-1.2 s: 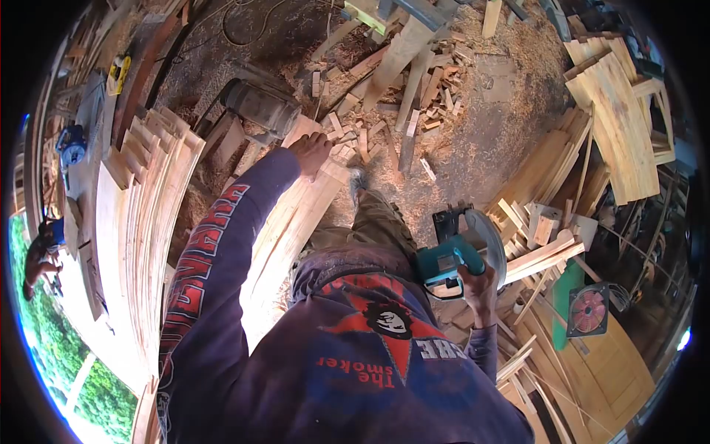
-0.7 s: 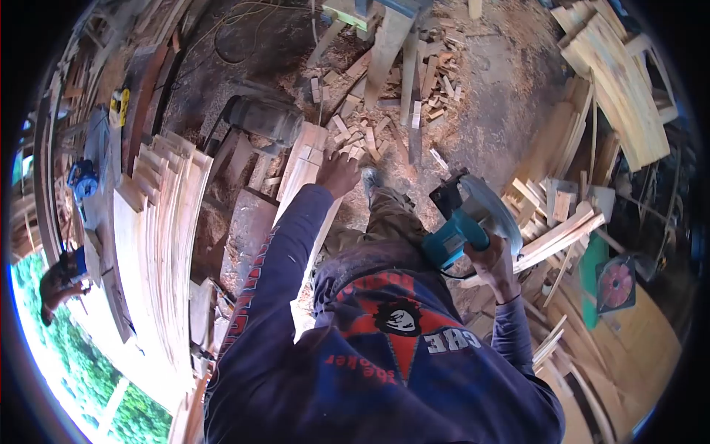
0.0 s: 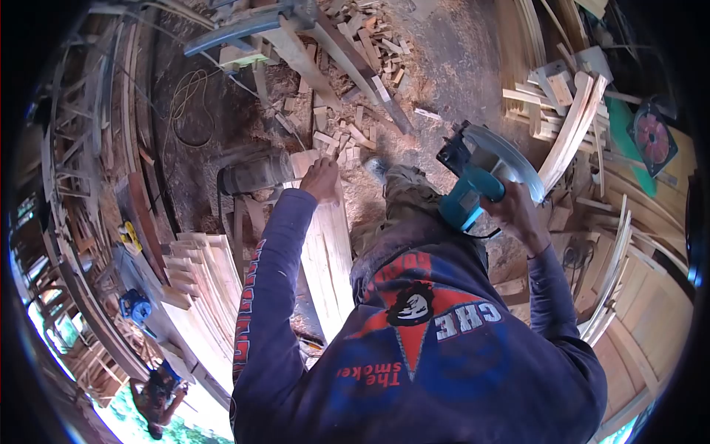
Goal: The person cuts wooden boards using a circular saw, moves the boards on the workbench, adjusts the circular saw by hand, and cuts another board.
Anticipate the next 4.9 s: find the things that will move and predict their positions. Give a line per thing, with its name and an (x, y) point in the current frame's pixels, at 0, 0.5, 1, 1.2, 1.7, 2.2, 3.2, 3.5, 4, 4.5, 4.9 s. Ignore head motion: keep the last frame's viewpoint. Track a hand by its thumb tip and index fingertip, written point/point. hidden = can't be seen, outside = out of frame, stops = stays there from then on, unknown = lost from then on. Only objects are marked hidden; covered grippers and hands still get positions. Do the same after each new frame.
teal circular saw: (484, 183) (471, 183) (396, 226) (400, 228) (414, 208) (428, 204) (341, 239) (336, 246) (340, 239) (336, 241) (317, 247)
long pale wooden board: (327, 255) (334, 257) (331, 259) (329, 254) (326, 260) (324, 259) (320, 325) (326, 328) (334, 323) stops
left hand: (335, 202)/(333, 169) (305, 187)/(281, 186) (293, 192)/(276, 186) (302, 198)/(288, 179) (308, 203)/(288, 180) (309, 205)/(298, 181) (321, 227)/(288, 225) (330, 232)/(295, 221) (328, 229)/(299, 218) (326, 228)/(299, 219) (311, 227)/(295, 224)
right hand: (488, 198)/(489, 189) (478, 198)/(481, 190) (414, 244)/(409, 224) (414, 248)/(409, 228) (431, 225)/(433, 209) (442, 229)/(442, 210) (358, 251)/(360, 240) (349, 254)/(350, 243) (351, 245)/(352, 235) (346, 247)/(345, 237) (325, 251)/(328, 246)

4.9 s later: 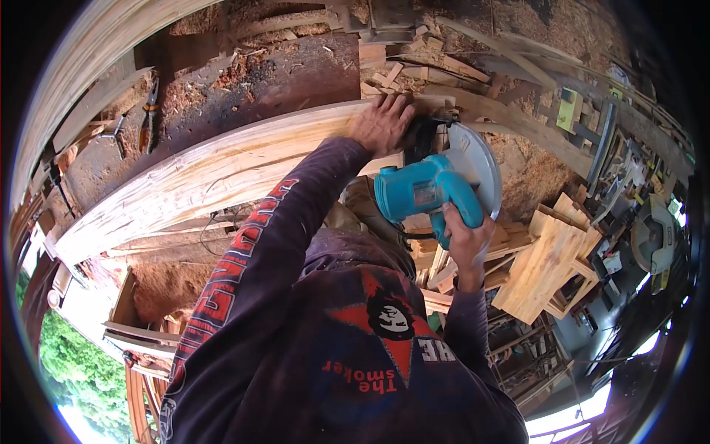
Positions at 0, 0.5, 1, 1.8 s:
teal circular saw: (438, 183) (438, 167) (440, 151) (472, 136)
left hand: (412, 135)/(410, 107) (413, 122)/(414, 95) (410, 117)/(407, 86) (405, 116)/(399, 91)
right hand: (448, 207)/(449, 206) (448, 192)/(450, 195) (451, 177)/(453, 184) (487, 166)/(492, 168)

